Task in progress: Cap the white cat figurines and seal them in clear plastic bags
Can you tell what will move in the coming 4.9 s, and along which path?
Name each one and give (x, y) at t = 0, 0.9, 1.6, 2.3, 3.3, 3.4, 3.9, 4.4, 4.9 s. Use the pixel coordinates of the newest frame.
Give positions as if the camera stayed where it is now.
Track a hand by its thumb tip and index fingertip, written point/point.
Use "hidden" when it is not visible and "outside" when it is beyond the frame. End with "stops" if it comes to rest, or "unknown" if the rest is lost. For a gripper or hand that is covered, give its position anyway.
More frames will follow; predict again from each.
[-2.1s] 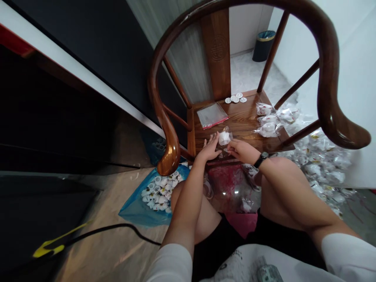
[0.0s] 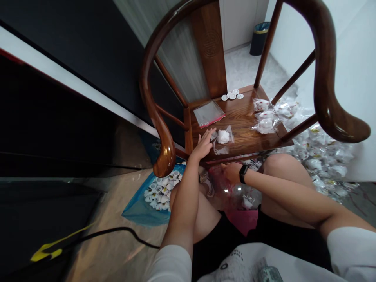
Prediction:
white cat figurine in clear bag: (223, 137) (224, 136) (219, 134) (216, 137) (223, 132) (223, 131) (223, 127) (226, 127) (223, 125)
left hand: (210, 146)/(216, 130) (219, 139)/(218, 140) unknown
right hand: (228, 178)/(225, 176) (234, 142)/(230, 141) (234, 125)/(236, 127) (225, 133)/(225, 128) (229, 121)/(236, 132) (230, 121)/(237, 131) (231, 126)/(238, 123) (238, 120)/(233, 139) (234, 122)/(234, 139)

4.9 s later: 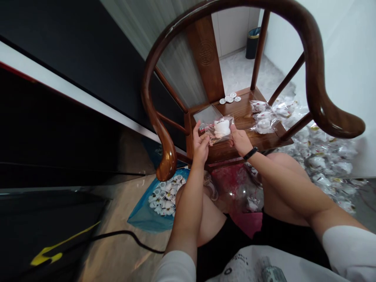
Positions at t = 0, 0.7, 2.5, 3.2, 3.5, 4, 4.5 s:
white cat figurine in clear bag: (264, 125) (264, 125) (281, 112) hidden hidden hidden hidden
left hand: (210, 135)/(200, 122) (215, 140)/(215, 129) (229, 146)/(228, 141) (232, 148)/(232, 143) (231, 148)/(232, 142) (218, 145)/(214, 135) (221, 146)/(215, 136)
right hand: (231, 124)/(233, 141) (228, 126)/(229, 141) (268, 126)/(271, 127) (264, 125)/(267, 128) (251, 142)/(255, 143) (224, 144)/(225, 145) (211, 129)/(209, 121)

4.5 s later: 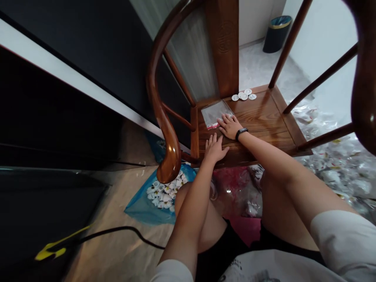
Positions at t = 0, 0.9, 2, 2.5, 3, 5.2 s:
empty clear plastic bag: (219, 114) (241, 121) (239, 140) (242, 136) stops
left hand: (228, 148)/(223, 136) (218, 137)/(213, 122) (238, 153)/(234, 137) unknown
right hand: (220, 127)/(218, 119) (239, 133)/(234, 123) (239, 123)/(244, 110) (244, 117)/(247, 101) (213, 197)/(198, 192) (204, 198)/(201, 193)

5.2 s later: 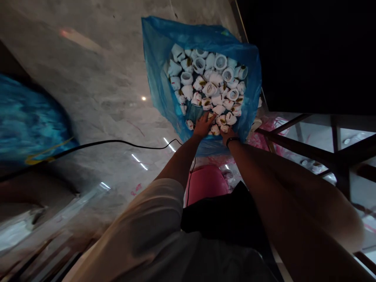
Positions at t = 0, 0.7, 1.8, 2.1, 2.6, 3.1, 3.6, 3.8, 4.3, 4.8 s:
white cat figurine: hidden hidden hidden (226, 123) (228, 115) (233, 115) hidden hidden outside outside
white cat figurine: hidden hidden hidden hidden (218, 113) (221, 112) hidden hidden outside outside
white cat figurine: hidden hidden hidden (209, 114) (204, 111) (190, 127) (231, 269) hidden outside outside
white cat figurine: hidden hidden hidden hidden (205, 119) (198, 145) (223, 263) outside outside hidden
left hand: (211, 124)/(215, 115) (212, 122)/(214, 113) (212, 121)/(214, 113) (212, 120)/(212, 112) (209, 118)/(201, 108) (188, 133)/(184, 122) outside/(221, 251) unknown
right hand: (221, 140)/(220, 130) (220, 139)/(218, 133) (220, 137)/(222, 131) (220, 136)/(221, 126) (219, 126)/(225, 113) (223, 126)/(232, 106) unknown

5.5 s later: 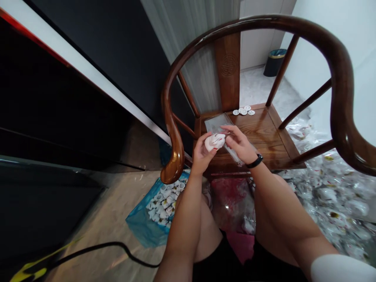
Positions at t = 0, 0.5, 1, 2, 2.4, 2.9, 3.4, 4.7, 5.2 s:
left hand: (217, 150)/(211, 134) (210, 150)/(210, 140) (208, 150)/(207, 144) (201, 155)/(207, 136) (212, 154)/(203, 138) (216, 157)/(209, 138) (214, 153)/(211, 136) (218, 149)/(209, 136) (228, 152)/(225, 136)
right hand: (226, 138)/(220, 130) (214, 148)/(210, 137) (214, 150)/(209, 143) (209, 160)/(206, 141) (213, 154)/(208, 140) (219, 149)/(212, 138) (215, 154)/(212, 136) (226, 133)/(224, 131) (245, 119)/(250, 110)

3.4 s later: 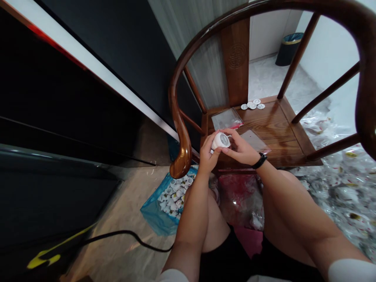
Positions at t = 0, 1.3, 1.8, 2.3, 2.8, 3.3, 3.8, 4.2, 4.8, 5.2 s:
white cat figurine: (220, 142) (221, 139) (227, 141) (220, 138) (226, 142) (232, 147) (233, 152) (228, 153) (223, 148) (223, 151)
round white cap: hidden hidden (258, 107) (272, 115) (245, 129) (233, 146) (235, 151) (230, 152) (223, 147) (224, 151)
left hand: (221, 149)/(218, 131) (226, 145)/(216, 131) (236, 148)/(233, 131) (232, 140)/(223, 134) (234, 144)/(229, 135) (240, 152)/(236, 136) (241, 159)/(239, 137) (238, 160)/(232, 134) (229, 150)/(221, 128) (230, 156)/(228, 134)
right hand: (222, 150)/(219, 131) (234, 128)/(232, 126) (255, 113)/(260, 104) (266, 120)/(264, 121) (244, 126)/(245, 127) (233, 145)/(236, 139) (234, 151)/(241, 144) (229, 153)/(234, 144) (224, 148)/(228, 149) (226, 151)/(225, 151)

